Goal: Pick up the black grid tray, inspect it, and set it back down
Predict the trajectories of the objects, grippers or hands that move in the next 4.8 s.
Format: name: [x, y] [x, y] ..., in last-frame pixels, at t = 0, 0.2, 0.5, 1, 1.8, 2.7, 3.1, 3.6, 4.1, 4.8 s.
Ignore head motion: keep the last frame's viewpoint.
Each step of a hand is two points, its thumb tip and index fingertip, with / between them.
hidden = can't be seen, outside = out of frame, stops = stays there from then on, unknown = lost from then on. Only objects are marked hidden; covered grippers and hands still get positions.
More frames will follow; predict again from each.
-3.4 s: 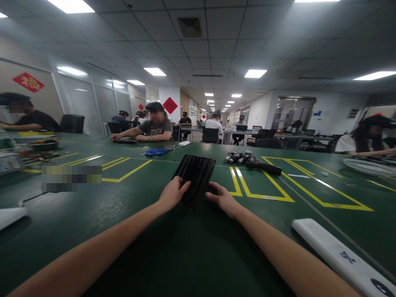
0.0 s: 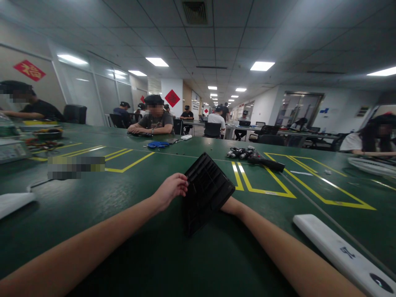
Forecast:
black grid tray: [205, 193] [205, 193] [205, 193] [166, 164] [139, 174] [139, 174] [139, 174] [141, 173] [139, 174] [198, 178]
small black handle: hidden hidden hidden [234, 171] [255, 183] [251, 181] [252, 181] [251, 181] [251, 181] hidden
left hand: [186, 182]/[186, 182] [190, 184]/[188, 184] [197, 196]/[193, 187] [165, 167]/[155, 170] [172, 177]/[181, 170] [204, 200]/[209, 195] [187, 190]/[190, 194] [145, 165]/[139, 168] [149, 176]/[137, 180] [193, 181]/[188, 179]
right hand: [203, 200]/[196, 185] [203, 200]/[196, 185] [204, 200]/[196, 190] [233, 177]/[232, 169] [223, 179]/[227, 170] [246, 182]/[248, 179] [245, 181]/[248, 178] [246, 181]/[248, 178] [245, 182]/[247, 178] [202, 192]/[198, 180]

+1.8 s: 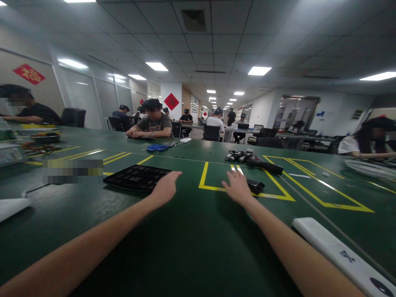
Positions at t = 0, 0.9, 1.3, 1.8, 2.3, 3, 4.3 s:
black grid tray: [137, 178] [137, 178] [137, 178] [141, 178] [138, 178] [198, 182] [200, 197]
left hand: [172, 182]/[180, 175] [204, 205]/[209, 199] [187, 194]/[189, 199] [145, 169]/[139, 173] [148, 180]/[136, 184] [193, 185]/[188, 183] [185, 189]/[182, 192]
right hand: [223, 183]/[227, 173] [245, 185]/[248, 182] [245, 185]/[248, 181] [245, 185]/[248, 182] [244, 186]/[247, 181] [201, 196]/[198, 184] [197, 204]/[188, 190]

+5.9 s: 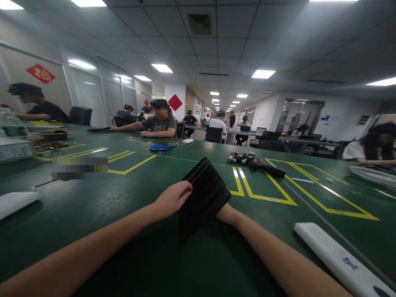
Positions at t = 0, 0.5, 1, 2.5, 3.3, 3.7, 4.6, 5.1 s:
black grid tray: [203, 197] [202, 197] [176, 172] [147, 180] [147, 180] [149, 180] [195, 190] [199, 199]
small black handle: hidden hidden [225, 182] [247, 187] [247, 187] [246, 187] hidden hidden
left hand: [190, 193]/[192, 194] [195, 199]/[192, 190] [171, 174]/[163, 177] [205, 234]/[213, 221] [173, 181]/[173, 181] [146, 169]/[140, 175] [190, 194]/[188, 190] [192, 201]/[189, 192]
right hand: [201, 201]/[193, 191] [200, 202]/[191, 191] [224, 186]/[222, 168] [243, 188]/[246, 185] [243, 188]/[245, 184] [243, 188]/[245, 184] [199, 202]/[197, 191] [195, 208]/[187, 200]

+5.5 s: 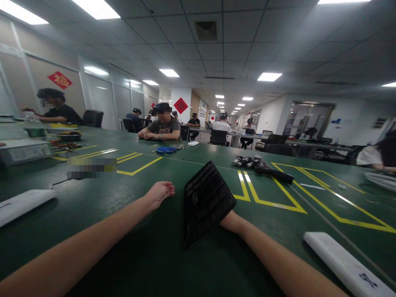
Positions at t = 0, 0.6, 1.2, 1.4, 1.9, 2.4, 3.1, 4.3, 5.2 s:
black grid tray: [207, 202] [207, 203] [207, 203] [207, 203] [206, 204] [206, 203] hidden [141, 179] [141, 179]
right hand: [203, 211]/[197, 196] [203, 209]/[195, 195] [203, 208]/[194, 200] [203, 208]/[196, 197] [202, 210]/[195, 196] [203, 211]/[198, 195] [249, 192]/[250, 181] [249, 191]/[252, 189] [249, 192]/[252, 189]

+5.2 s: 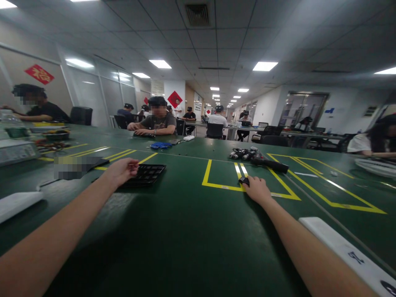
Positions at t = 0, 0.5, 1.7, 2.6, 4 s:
black grid tray: [132, 175] hidden [205, 197] [202, 197] [202, 199]
right hand: [244, 183]/[247, 179] [244, 183]/[247, 179] [203, 204]/[196, 194] [199, 205]/[192, 188] [199, 205]/[194, 194]

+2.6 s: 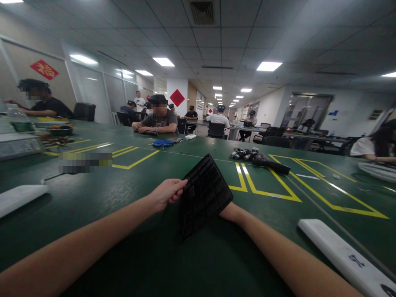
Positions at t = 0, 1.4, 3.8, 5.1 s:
black grid tray: [204, 195] [204, 196] [135, 172] [133, 173]
left hand: [190, 181]/[183, 189] [190, 193]/[189, 196] [140, 167]/[140, 166] [182, 192]/[181, 194]
right hand: [201, 202]/[195, 185] [201, 202]/[196, 191] [236, 180]/[240, 171] [237, 184]/[240, 180]

